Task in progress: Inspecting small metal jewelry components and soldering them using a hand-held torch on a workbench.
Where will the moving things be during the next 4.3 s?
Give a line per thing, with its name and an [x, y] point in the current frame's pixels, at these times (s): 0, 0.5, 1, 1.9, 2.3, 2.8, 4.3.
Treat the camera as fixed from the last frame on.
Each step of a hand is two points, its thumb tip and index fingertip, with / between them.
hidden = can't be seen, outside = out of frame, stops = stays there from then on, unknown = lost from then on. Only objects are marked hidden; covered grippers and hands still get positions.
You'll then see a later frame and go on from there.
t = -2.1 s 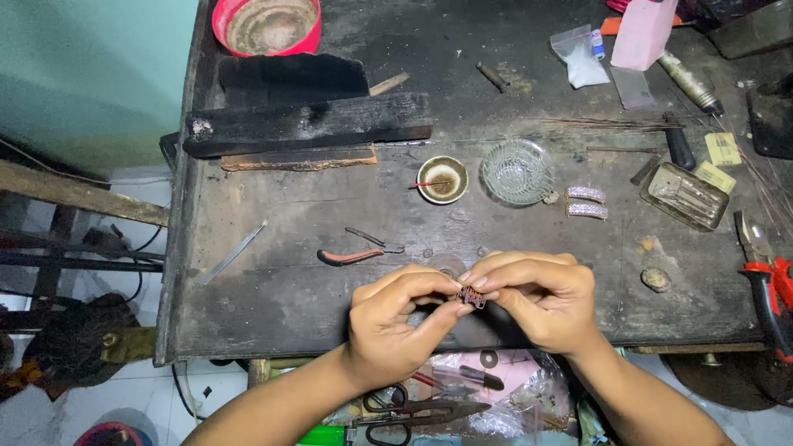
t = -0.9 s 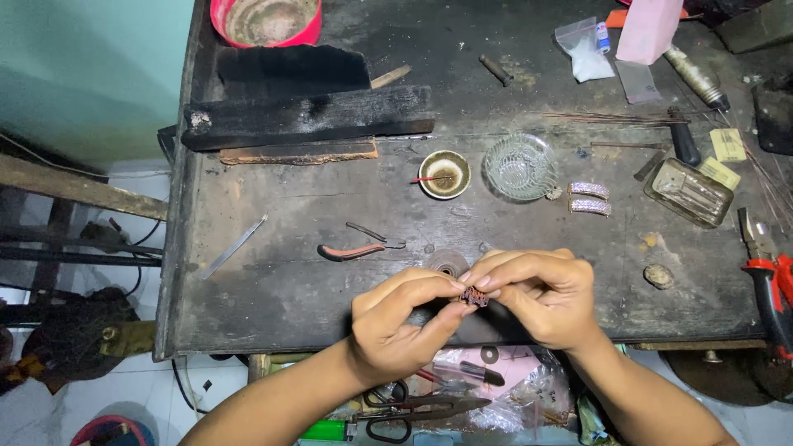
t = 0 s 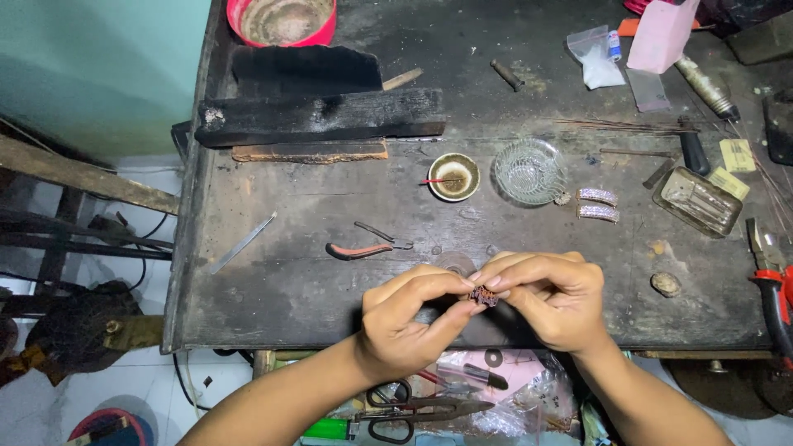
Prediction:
right hand: [494, 286]/[492, 288] [499, 289]/[494, 280] [496, 306]/[491, 291] [477, 308]/[494, 290] [479, 307]/[493, 294] [479, 307]/[495, 294] [486, 305]/[506, 292]

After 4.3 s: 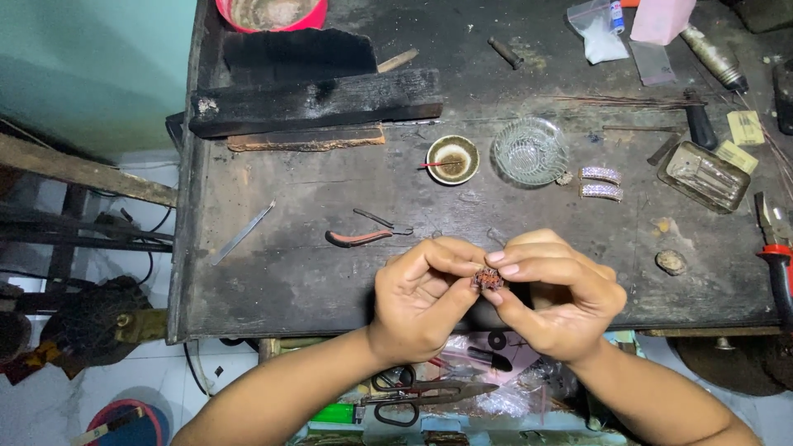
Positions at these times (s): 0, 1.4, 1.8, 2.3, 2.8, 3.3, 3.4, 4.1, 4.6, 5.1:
small copper jewelry piece: [488, 279] [491, 259] [498, 241] [501, 240] [498, 240] [497, 237] [497, 238] [494, 236] [500, 246] [495, 245]
left hand: [474, 280]/[470, 277] [476, 261]/[474, 255] [483, 241]/[478, 236] [486, 241]/[480, 235] [483, 241]/[478, 237] [481, 240]/[476, 234] [480, 239]/[478, 233] [480, 237]/[478, 233] [486, 252]/[485, 239] [469, 254]/[474, 243]
right hand: [486, 287]/[506, 274] [491, 264]/[513, 254] [500, 247]/[521, 235] [499, 245]/[521, 232] [498, 247]/[520, 229] [498, 246]/[518, 231] [497, 244]/[518, 233] [491, 249]/[520, 225] [517, 258]/[524, 246] [507, 255]/[513, 244]

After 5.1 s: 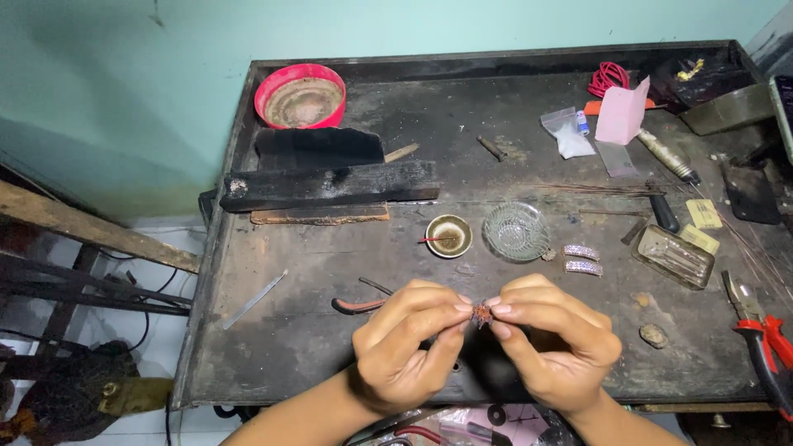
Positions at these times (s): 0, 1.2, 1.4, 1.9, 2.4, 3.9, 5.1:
small copper jewelry piece: [482, 315] [488, 324] [493, 329] [494, 344] [492, 344] [494, 346] [493, 354]
left hand: [460, 322]/[464, 312] [457, 329]/[461, 299] [468, 329]/[469, 309] [471, 342]/[479, 330] [473, 351]/[479, 336] [482, 352]/[484, 341] [476, 364]/[484, 349]
right hand: [493, 323]/[498, 314] [502, 335]/[493, 317] [511, 340]/[498, 321] [513, 349]/[496, 333] [508, 357]/[503, 341] [504, 352]/[502, 339] [504, 358]/[501, 348]

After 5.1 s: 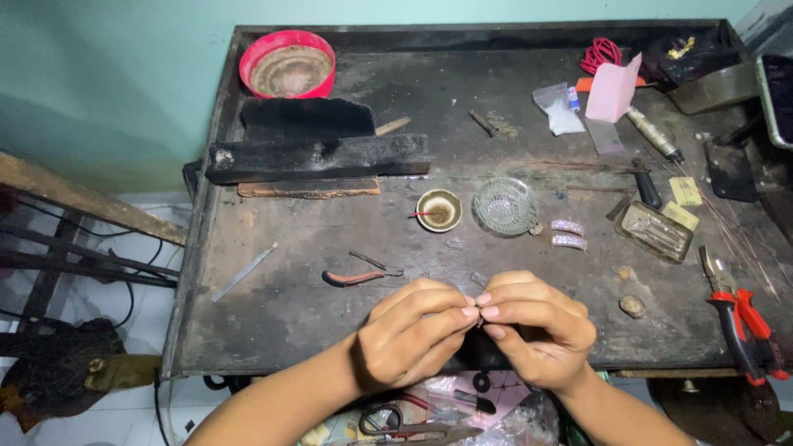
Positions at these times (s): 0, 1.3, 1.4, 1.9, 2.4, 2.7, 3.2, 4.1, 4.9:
small copper jewelry piece: [480, 318] [475, 300] [473, 299] [475, 298] [474, 297] [475, 297] [477, 297] [475, 293] [469, 265]
left hand: [463, 326]/[471, 312] [462, 302]/[461, 296] [460, 301]/[459, 298] [461, 300]/[458, 298] [462, 300]/[457, 298] [463, 300]/[460, 296] [465, 297]/[464, 291] [464, 296]/[463, 287] [457, 274]/[454, 259]
right hand: [489, 323]/[486, 313] [481, 312]/[497, 290] [480, 310]/[497, 289] [480, 308]/[495, 289] [478, 309]/[495, 290] [480, 307]/[495, 290] [485, 301]/[499, 291] [487, 298]/[495, 289] [465, 271]/[477, 252]

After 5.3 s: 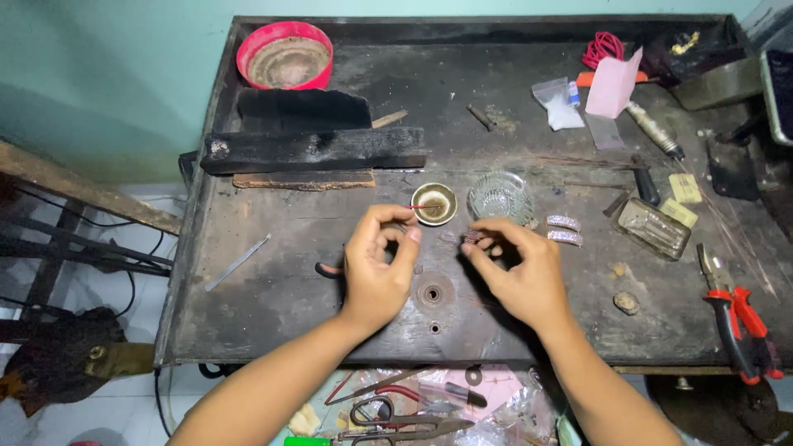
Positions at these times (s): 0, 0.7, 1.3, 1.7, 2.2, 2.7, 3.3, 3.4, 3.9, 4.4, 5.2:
small copper jewelry piece: [471, 238] [458, 248] [465, 239] [490, 223] [492, 224] [484, 227] [455, 256] [455, 255] [461, 250] [458, 252] [454, 254]
small ceramic bowl: [434, 204] [434, 204] [434, 204] [434, 204] [434, 204] [434, 204] [434, 204] [434, 204] [430, 217] [429, 283] [406, 250]
thin red brush: [420, 207] [420, 207] [420, 207] [420, 207] [420, 207] [420, 207] [420, 207] [420, 207] [415, 222] [409, 300] [402, 248]
left hand: [413, 228]/[411, 215] [426, 241]/[423, 219] [434, 249]/[425, 210] [420, 235]/[390, 189] [405, 256]/[384, 184] [369, 220]/[439, 235] [440, 245]/[421, 190] [441, 243]/[428, 177] [439, 247]/[425, 183] [451, 310]/[417, 247] [418, 276]/[396, 209]
right hand: [470, 249]/[472, 229] [459, 260]/[456, 237] [463, 247]/[463, 225] [485, 228]/[493, 210] [484, 229]/[494, 211] [478, 236]/[484, 216] [460, 267]/[455, 248] [459, 267]/[455, 246] [466, 262]/[463, 243] [458, 260]/[457, 245] [454, 262]/[452, 247]

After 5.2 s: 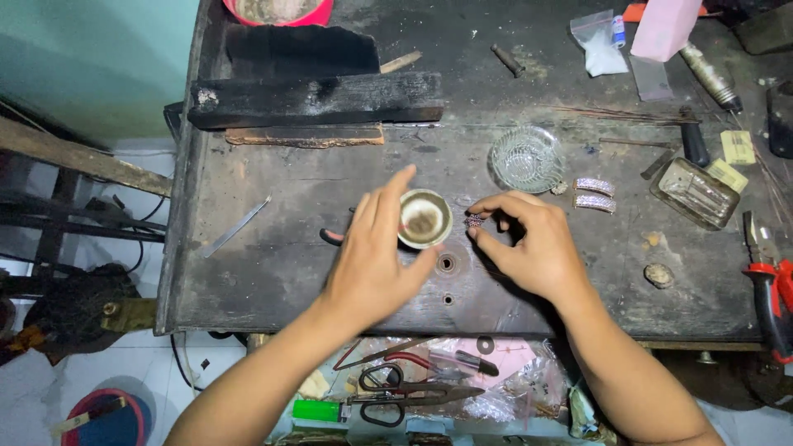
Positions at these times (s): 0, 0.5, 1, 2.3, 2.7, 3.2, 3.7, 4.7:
small ceramic bowl: [423, 218] [425, 179] stops
thin red brush: [418, 213] [414, 184] [406, 187] hidden [421, 187] [413, 186] stops
ribbed glass ashtray: [525, 159] [525, 159] [525, 159] [525, 159] [525, 159] [525, 159] [525, 159] [514, 144]
left hand: [435, 246]/[412, 170] [440, 217]/[416, 137] [357, 165]/[402, 175] [434, 221]/[443, 198] [415, 202]/[427, 186] [403, 191]/[411, 174] [399, 185]/[402, 168] [397, 184]/[398, 166]
right hand: [474, 230]/[472, 213] [476, 234]/[471, 212] [470, 233]/[470, 203] [471, 242]/[473, 208] [477, 234]/[472, 204] [477, 227]/[471, 206] [462, 230]/[455, 210] [505, 188]/[529, 89]

